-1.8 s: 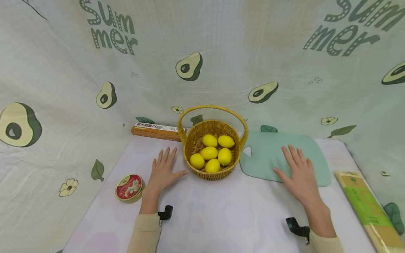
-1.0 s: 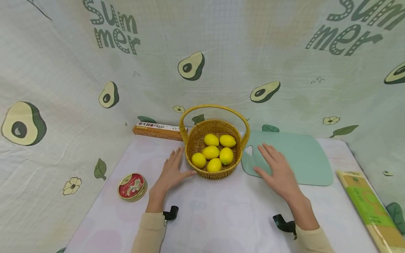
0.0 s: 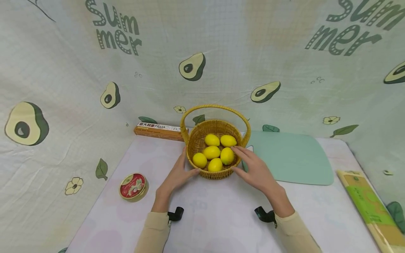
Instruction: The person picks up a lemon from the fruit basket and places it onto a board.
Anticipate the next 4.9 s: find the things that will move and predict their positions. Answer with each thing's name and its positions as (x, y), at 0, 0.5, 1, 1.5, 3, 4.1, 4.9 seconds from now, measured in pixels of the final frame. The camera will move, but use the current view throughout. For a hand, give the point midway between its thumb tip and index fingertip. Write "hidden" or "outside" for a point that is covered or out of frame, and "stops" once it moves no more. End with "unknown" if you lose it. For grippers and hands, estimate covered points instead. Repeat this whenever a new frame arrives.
yellow lemon: (227, 156) (227, 156) (225, 155) (223, 156) (222, 155) (230, 149) (253, 139)
right hand: (233, 160) (226, 154) (223, 154) (224, 154) (223, 155) (228, 150) (253, 142)

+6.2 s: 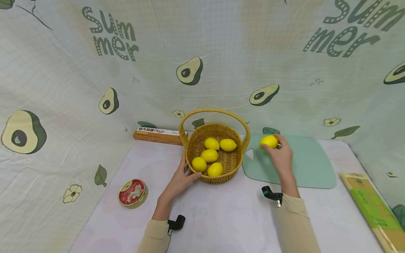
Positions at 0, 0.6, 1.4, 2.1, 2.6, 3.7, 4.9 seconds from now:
right hand: (273, 139) (273, 146) (277, 145) (279, 130) (258, 135) (213, 168) (212, 169)

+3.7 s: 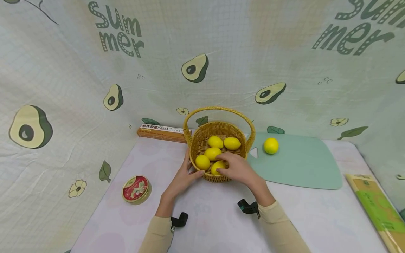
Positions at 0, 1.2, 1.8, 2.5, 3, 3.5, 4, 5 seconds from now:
yellow lemon: (218, 168) (219, 165) (221, 159) (247, 150) (279, 149) (278, 157) (273, 155) (273, 159)
right hand: (217, 166) (216, 168) (219, 159) (244, 151) (278, 147) (279, 155) (275, 153) (277, 149)

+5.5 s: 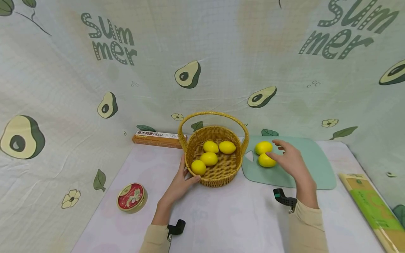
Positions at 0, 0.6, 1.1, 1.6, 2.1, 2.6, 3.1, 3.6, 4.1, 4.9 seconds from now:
yellow lemon: (198, 167) (198, 167) (198, 167) (198, 167) (199, 168) (202, 170) (204, 170) (213, 165) (233, 165) (264, 170)
right hand: (273, 147) (255, 155) (222, 167) (202, 170) (200, 169) (202, 171) (205, 173) (213, 168) (233, 168) (265, 173)

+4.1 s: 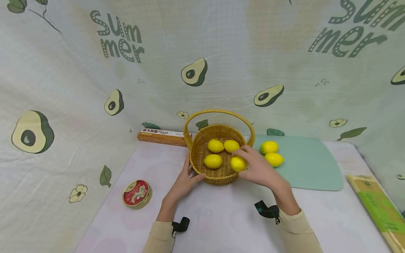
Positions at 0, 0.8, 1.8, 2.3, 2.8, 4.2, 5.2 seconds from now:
yellow lemon: (239, 164) (269, 169) (270, 174) (281, 191) (293, 211) (293, 211) outside
right hand: (239, 167) (271, 173) (270, 167) (243, 166) (223, 168) (265, 175) outside

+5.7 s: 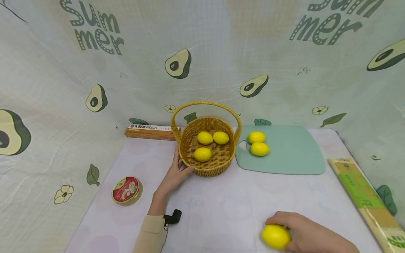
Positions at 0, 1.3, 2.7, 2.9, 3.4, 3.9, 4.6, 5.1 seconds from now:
yellow lemon: (276, 237) (264, 172) (257, 159) stops
right hand: (275, 245) (268, 174) (251, 159) (240, 157) (221, 154) (204, 154) (200, 158) (199, 158)

